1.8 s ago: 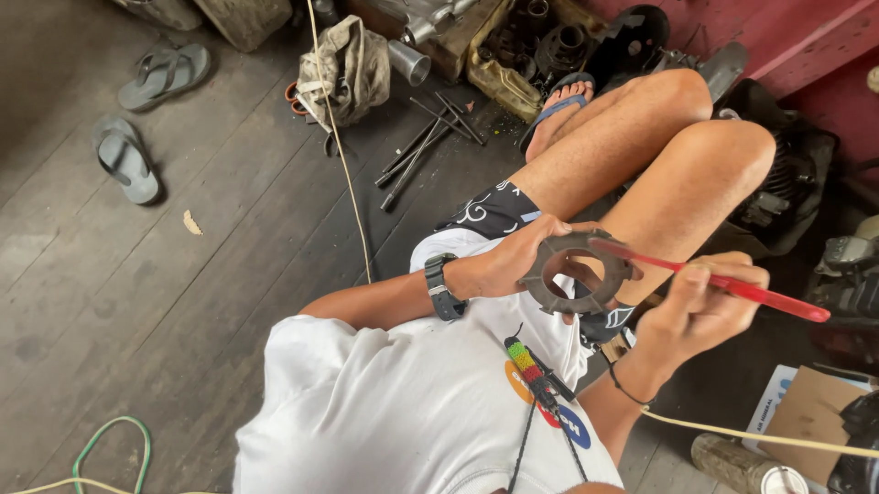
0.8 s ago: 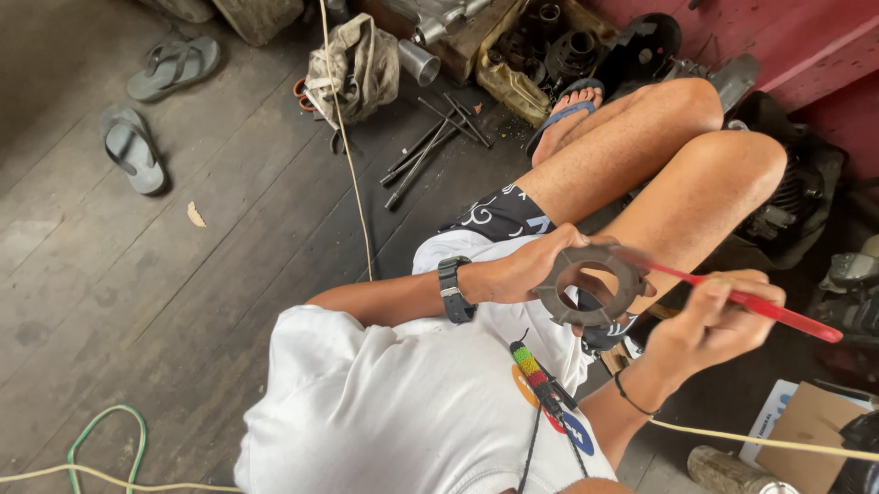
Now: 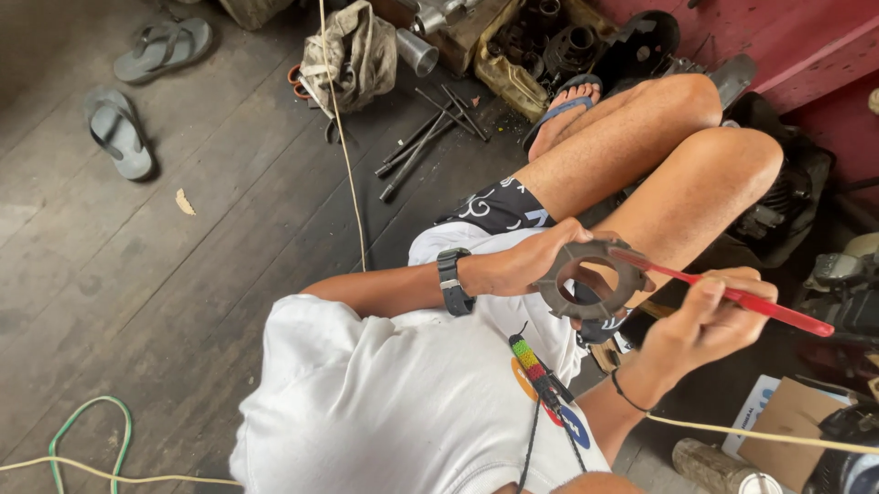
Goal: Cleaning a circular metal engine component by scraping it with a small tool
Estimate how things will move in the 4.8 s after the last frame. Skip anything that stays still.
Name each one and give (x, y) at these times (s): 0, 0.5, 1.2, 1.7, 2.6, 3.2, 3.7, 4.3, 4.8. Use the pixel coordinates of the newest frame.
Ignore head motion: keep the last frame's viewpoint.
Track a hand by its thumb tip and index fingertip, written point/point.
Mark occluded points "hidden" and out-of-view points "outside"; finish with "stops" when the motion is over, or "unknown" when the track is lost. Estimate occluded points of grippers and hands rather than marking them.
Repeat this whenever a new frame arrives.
notched dark metal ring: (588, 280) (591, 283) (590, 277) (589, 274) (603, 275) (601, 279) (608, 276) stops
red-handled small brush: (722, 291) (725, 294) (684, 283) (678, 283) (735, 291) (690, 289) (710, 291) (703, 292) (698, 287)
left hand: (586, 240)/(632, 268) (610, 239)/(639, 257) (584, 238)/(622, 263) (587, 235)/(634, 259) (597, 234)/(634, 263) (595, 237)/(635, 269) (602, 234)/(645, 264) (604, 235)/(645, 266) (609, 230)/(651, 262)
right hand: (712, 275)/(701, 288) (706, 279)/(701, 289) (676, 267)/(677, 279) (679, 267)/(681, 280) (723, 280)/(710, 284) (693, 280)/(684, 285) (708, 279)/(700, 285) (700, 278)/(696, 285) (693, 274)/(692, 280)

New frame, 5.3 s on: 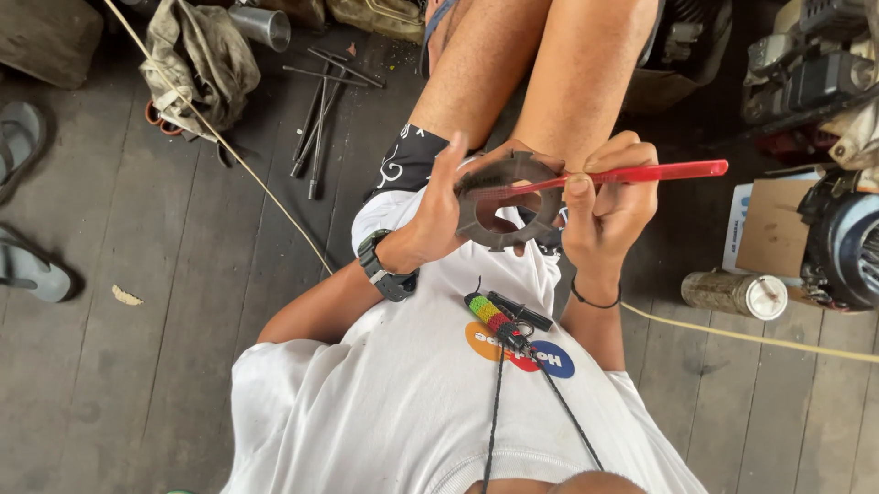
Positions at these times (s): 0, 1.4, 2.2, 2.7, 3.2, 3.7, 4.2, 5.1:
red-handled small brush: (600, 178) (644, 163) (627, 169) (639, 165) (657, 164) (635, 156) (629, 154) (592, 175)
left hand: (469, 142)/(548, 170) (454, 138)/(559, 162) (464, 140)/(562, 162) (471, 139)/(556, 169) (470, 142)/(562, 163) (465, 131)/(550, 169) (456, 136)/(542, 173) (449, 129)/(544, 164)
right hand: (590, 167)/(599, 166) (624, 154)/(632, 155) (611, 157)/(623, 152) (620, 155)/(630, 149) (634, 153)/(642, 151) (613, 160)/(613, 155) (609, 162)/(602, 157) (590, 174)/(593, 165)

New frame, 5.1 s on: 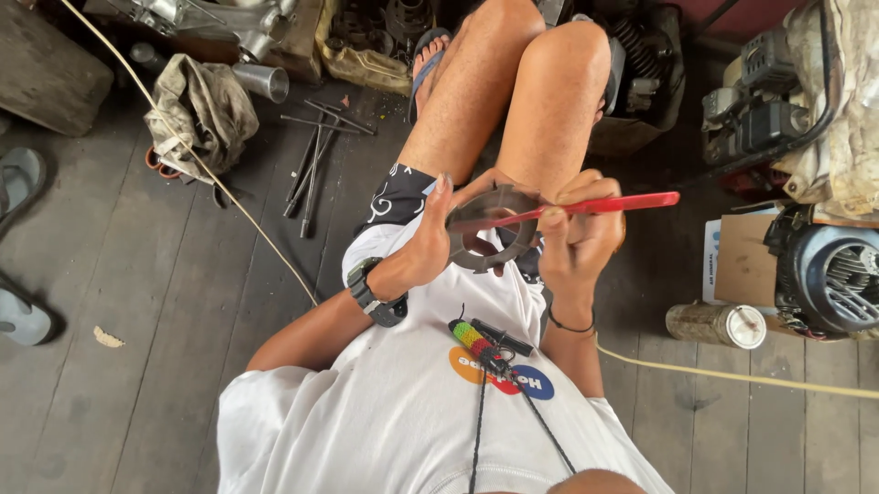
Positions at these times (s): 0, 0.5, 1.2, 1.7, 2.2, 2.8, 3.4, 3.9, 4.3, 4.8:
red-handled small brush: (569, 210) (575, 208) (599, 201) (599, 203) (600, 197) (573, 214) (604, 199) (610, 195) (566, 210) (565, 208)
right hand: (566, 208)/(569, 203) (569, 205)/(572, 200) (580, 197)/(584, 199) (585, 199)/(589, 199) (584, 197)/(589, 201) (569, 207)/(574, 209) (588, 195)/(586, 197) (595, 191)/(589, 196) (570, 200)/(568, 205) (566, 195)/(571, 200)

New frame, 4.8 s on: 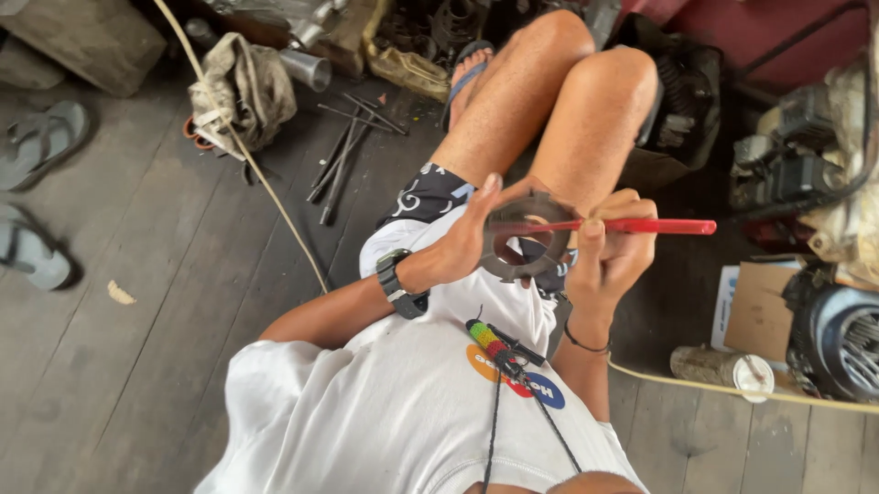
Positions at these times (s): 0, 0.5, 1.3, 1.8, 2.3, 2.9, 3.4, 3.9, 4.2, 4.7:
red-handled small brush: (602, 226) (604, 230) (612, 227) (608, 234) (611, 234) (637, 220) (644, 222) (645, 225) (639, 229) (634, 229)
left hand: (491, 169)/(554, 207) (496, 177)/(565, 210) (497, 178)/(558, 193) (484, 176)/(546, 213) (496, 179)/(544, 225) (495, 182)/(562, 219) (489, 185)/(558, 216) (485, 187)/(554, 203) (483, 185)/(558, 215) (486, 187)/(552, 219)
right hand: (606, 214)/(607, 221) (605, 213)/(606, 225) (606, 211)/(611, 220) (597, 220)/(603, 226) (604, 223)/(606, 229) (622, 212)/(624, 218) (629, 213)/(627, 221) (631, 214)/(629, 219) (630, 215)/(632, 221) (619, 220)/(626, 226)

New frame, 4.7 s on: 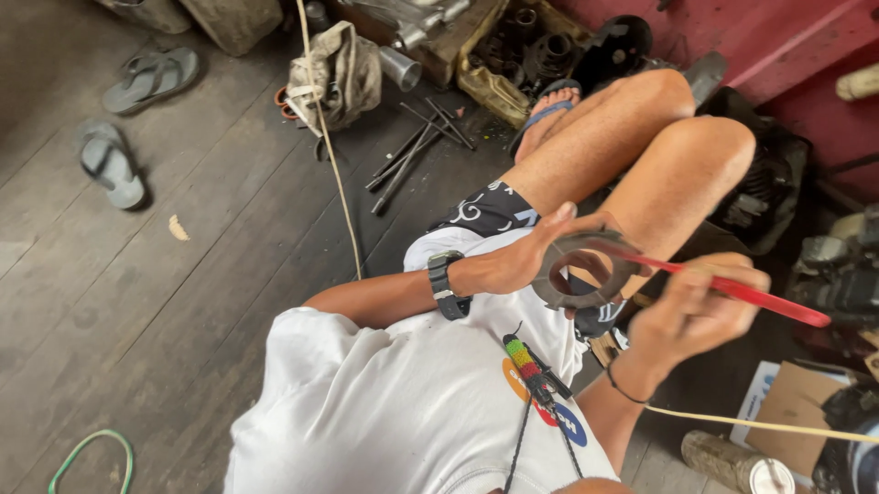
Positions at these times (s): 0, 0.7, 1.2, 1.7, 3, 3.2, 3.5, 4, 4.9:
red-handled small brush: (709, 280) (715, 283) (710, 282) (721, 281) (730, 284) (708, 286) (729, 287) (718, 283) (676, 279)
right hand: (698, 267)/(698, 276) (695, 268)/(695, 279) (692, 268)/(690, 280) (694, 270)/(690, 275) (712, 280)/(698, 275) (692, 282)/(676, 281) (710, 280)/(699, 280) (698, 277)/(690, 277) (677, 272)/(673, 272)

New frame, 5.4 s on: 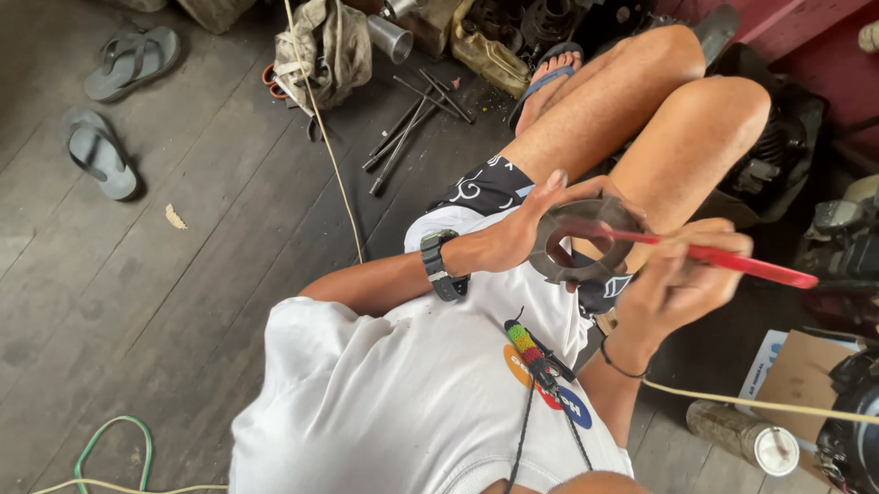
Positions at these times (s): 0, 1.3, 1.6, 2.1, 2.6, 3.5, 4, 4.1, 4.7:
notched dark metal ring: (580, 240) (579, 238) (581, 238) (579, 237) (562, 233) (575, 227) (600, 222) stops
red-handled small brush: (689, 251) (670, 246) (691, 246) (679, 244) (680, 239) (716, 236) (739, 242) (706, 250) (742, 227)
left hand: (560, 173)/(628, 217) (561, 166)/(627, 213) (559, 168)/(626, 207) (559, 170)/(624, 211) (530, 165)/(601, 205) (559, 161)/(615, 194) (555, 154)/(630, 203) (562, 151)/(635, 202) (583, 188)/(637, 204)
right hand: (691, 239)/(692, 245) (681, 226)/(680, 237) (686, 230)/(689, 237) (673, 234)/(679, 238) (667, 224)/(675, 229) (706, 225)/(709, 226) (715, 227)/(726, 238) (702, 226)/(718, 238) (739, 217)/(801, 211)

